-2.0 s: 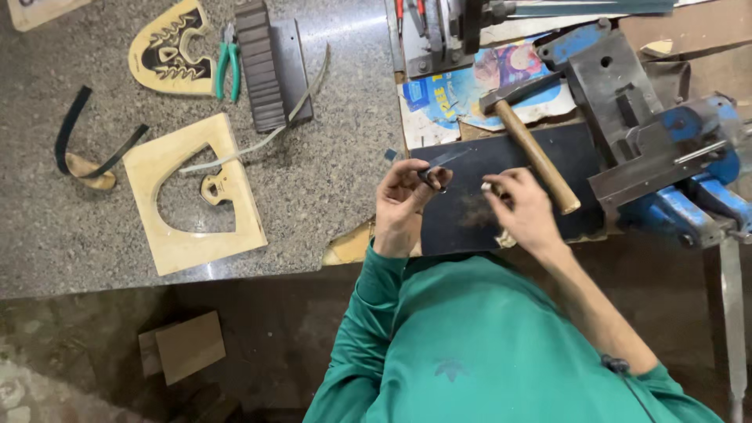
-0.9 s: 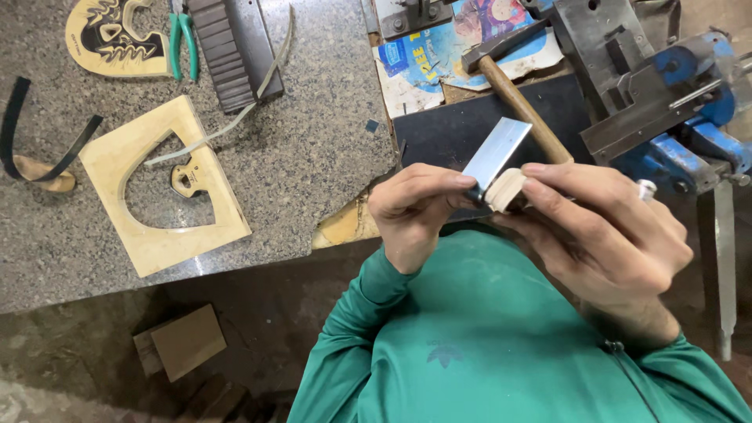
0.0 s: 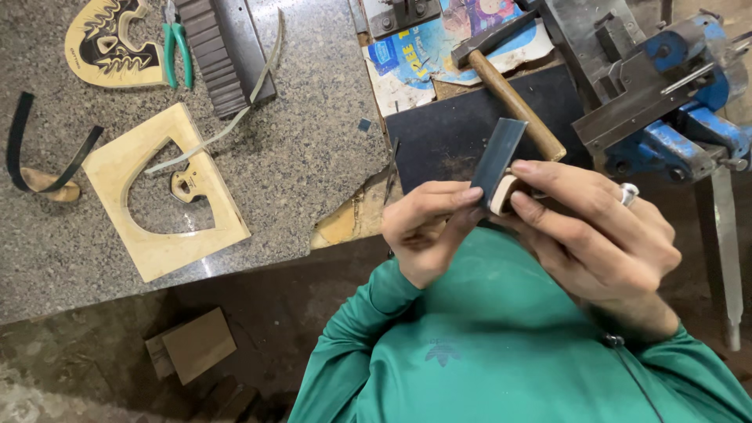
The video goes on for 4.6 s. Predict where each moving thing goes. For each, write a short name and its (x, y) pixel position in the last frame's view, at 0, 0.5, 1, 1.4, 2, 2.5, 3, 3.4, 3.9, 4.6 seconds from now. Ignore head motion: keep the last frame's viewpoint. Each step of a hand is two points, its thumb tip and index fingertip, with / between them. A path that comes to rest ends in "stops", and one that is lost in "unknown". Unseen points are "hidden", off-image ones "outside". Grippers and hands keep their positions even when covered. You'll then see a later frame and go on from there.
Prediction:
bent blue steel strip: (497, 161) (472, 177) (473, 195) (481, 195) (505, 120) (519, 78) (593, 2) (576, 12) (571, 18) (556, 22)
small wooden template block: (505, 195) (501, 193) (511, 203) (510, 200) (484, 181) (495, 153) hidden hidden hidden hidden
long steel bender lever: (727, 253) (727, 253) (727, 253) (727, 253) (727, 253) (727, 253) (690, 252) (689, 257) (676, 251) (676, 252)
left hand: (474, 213)/(472, 195) (479, 202)/(457, 155) (462, 216)/(484, 194) (460, 217)/(486, 200) (435, 196)/(455, 185) (503, 98)/(509, 87) (571, 25)/(585, 8) (555, 31)/(568, 18) (555, 34)/(564, 22) (541, 40)/(551, 31)
right hand: (498, 199)/(515, 188) (489, 211)/(517, 196) (516, 226)/(566, 214) (527, 216)/(560, 208) (494, 190)/(507, 180) (591, 190)/(605, 185) (688, 308)/(712, 315) (682, 311)/(700, 323) (679, 303)/(692, 316) (689, 313)/(704, 315)

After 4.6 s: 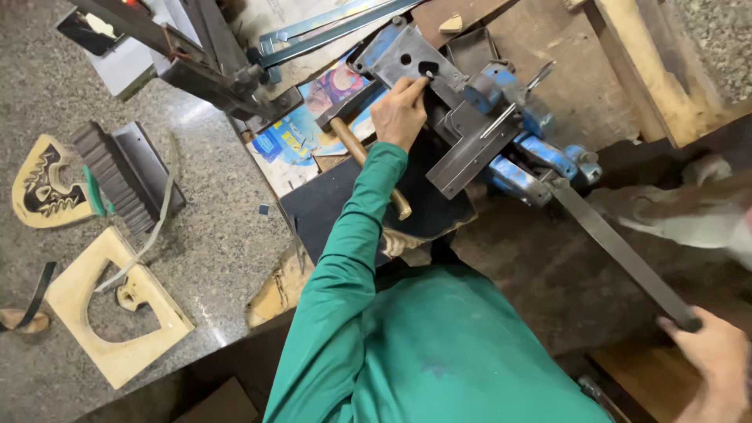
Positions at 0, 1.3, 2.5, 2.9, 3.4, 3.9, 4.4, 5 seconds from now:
bent blue steel strip: (429, 72) (424, 165) (286, 228) (268, 243) (276, 252) (299, 240) (306, 244) (304, 256)
small wooden template block: hidden hidden (367, 207) (276, 263) (267, 283) (292, 270) (295, 274) (282, 293)
long steel bender lever: (623, 253) (617, 324) (565, 283) stops
left hand: (422, 89)/(427, 80) (409, 171)/(423, 164) (277, 242)/(287, 235) (261, 261)/(275, 251) (278, 276)/(280, 265) (294, 266)/(301, 259) (293, 264)/(305, 265) (291, 281)/(306, 265)
right hand: (658, 311)/(677, 310) (561, 220)/(574, 196) (369, 220)/(362, 197) (289, 275)/(263, 250) (281, 292)/(254, 272) (307, 284)/(287, 255) (308, 278)/(275, 255) (294, 291)/(260, 276)

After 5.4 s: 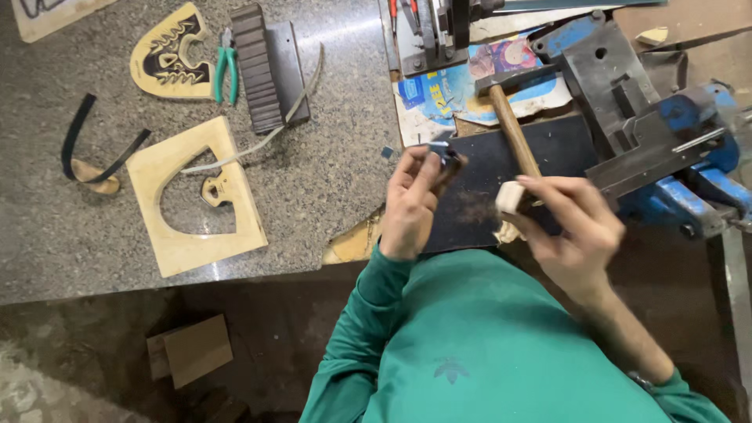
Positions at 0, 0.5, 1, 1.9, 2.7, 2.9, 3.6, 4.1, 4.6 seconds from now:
bent blue steel strip: (441, 154) (473, 109) (580, 58) (571, 64) (559, 70) (555, 65) (554, 66) (634, 23) (412, 129)
small wooden template block: (510, 197) (466, 199) hidden hidden hidden hidden hidden hidden (473, 182)
long steel bender lever: (737, 305) (737, 305) (677, 309) (668, 321) (657, 313) (652, 318) (647, 304) (702, 287) (722, 312)
left hand: (432, 158)/(442, 154) (480, 127)/(474, 115) (579, 81)/(580, 67) (554, 82)/(571, 69) (551, 85)/(558, 78) (547, 82)/(561, 79) (537, 85)/(550, 84) (595, 56)/(618, 37) (401, 150)/(410, 132)
right hand: (504, 210)/(518, 180) (588, 232)/(599, 218) (672, 363)/(689, 376) (694, 383)/(709, 401) (683, 379)/(703, 401) (666, 385)/(690, 394) (658, 362)/(676, 369) (707, 328)/(725, 331) (442, 205)/(438, 184)

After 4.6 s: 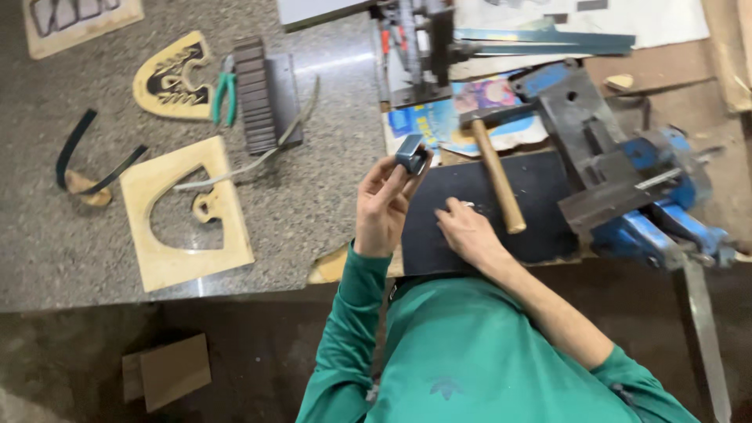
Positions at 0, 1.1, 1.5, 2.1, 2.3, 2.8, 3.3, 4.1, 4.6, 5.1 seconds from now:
bent blue steel strip: (411, 154) (423, 200) (434, 203) (454, 217) (457, 228) (412, 183) (420, 104) outside outside outside
small wooden template block: (466, 206) (429, 214) (447, 221) (469, 232) (468, 248) (483, 227) (451, 215) stops
wooden-handled hammer: (495, 168) (495, 168) (495, 168) (495, 168) (495, 168) (495, 168) (494, 164) (518, 94) (480, 41) (482, 4)
left hand: (401, 173)/(410, 157) (408, 219)/(419, 211) (419, 222)/(432, 214) (437, 240)/(444, 236) (441, 248)/(444, 246) (403, 196)/(413, 192) (424, 128)/(404, 100) outside outside outside
right hand: (437, 227)/(434, 207) (430, 216)/(420, 197) (452, 214)/(447, 206) (479, 223)/(477, 224) (484, 240)/(484, 249) (472, 238)/(488, 229) (486, 206)/(500, 187) (512, 172)/(539, 136) (502, 56)/(510, 34) (488, 44)/(499, 36)

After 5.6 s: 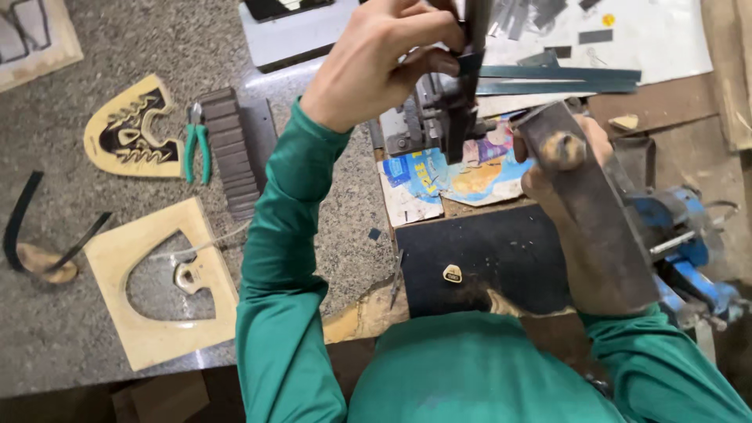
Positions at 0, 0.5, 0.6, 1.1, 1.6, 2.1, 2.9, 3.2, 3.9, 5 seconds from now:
bent blue steel strip: (469, 63) (464, 50) (450, 57) (404, 202) (416, 265) (453, 314) (472, 314) (485, 321) (487, 308) (502, 384)
small wooden template block: (452, 274) (452, 274) (452, 274) (452, 274) (459, 300) (473, 355) (474, 354) (487, 341) (499, 345) (531, 377)
wooden-handled hammer: (576, 194) (545, 155) (541, 200) (497, 245) (563, 370) stops
left hand: (440, 56)/(444, 45) (437, 47)/(437, 31) (432, 50)/(431, 34) (402, 228)/(398, 217) (395, 278)/(411, 264) (431, 332)/(440, 332) (464, 355)/(466, 304) (484, 369)/(479, 318) (475, 337)/(482, 321) (492, 394)/(497, 399)
right hand: (501, 106)/(513, 95) (511, 104)/(524, 102) (521, 140)/(529, 138) (501, 215)/(520, 210) (455, 288)/(454, 257) (498, 357)/(485, 363) (478, 377)/(482, 372) (503, 346)/(515, 306) (480, 352)/(512, 329) (521, 390)/(520, 348)

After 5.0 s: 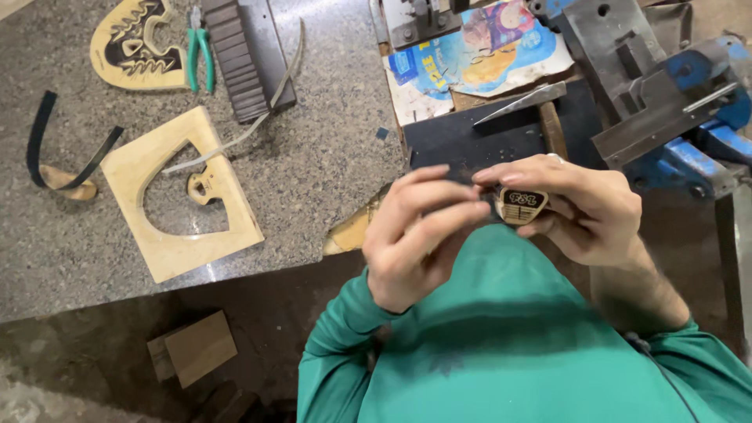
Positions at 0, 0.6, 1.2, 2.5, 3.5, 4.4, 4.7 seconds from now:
bent blue steel strip: (489, 197) (494, 208) (486, 203) (606, 43) (580, 45) (576, 48) (638, 37)
small wooden template block: (522, 204) (532, 214) (493, 190) (433, 141) stops
long steel bender lever: (745, 270) (745, 270) hidden (698, 282) (678, 273) (677, 278) (709, 254)
left hand: (480, 218)/(481, 203) (483, 237)/(509, 229) (477, 203)/(484, 197) (595, 55)/(599, 42) (572, 60)/(577, 49) (570, 62)/(576, 49) (618, 54)/(628, 39)
right hand: (513, 227)/(511, 173) (535, 215)/(516, 181) (510, 182)/(496, 186) (696, 343)/(718, 348) (688, 332)/(700, 345) (679, 333)/(698, 339) (717, 305)/(731, 301)

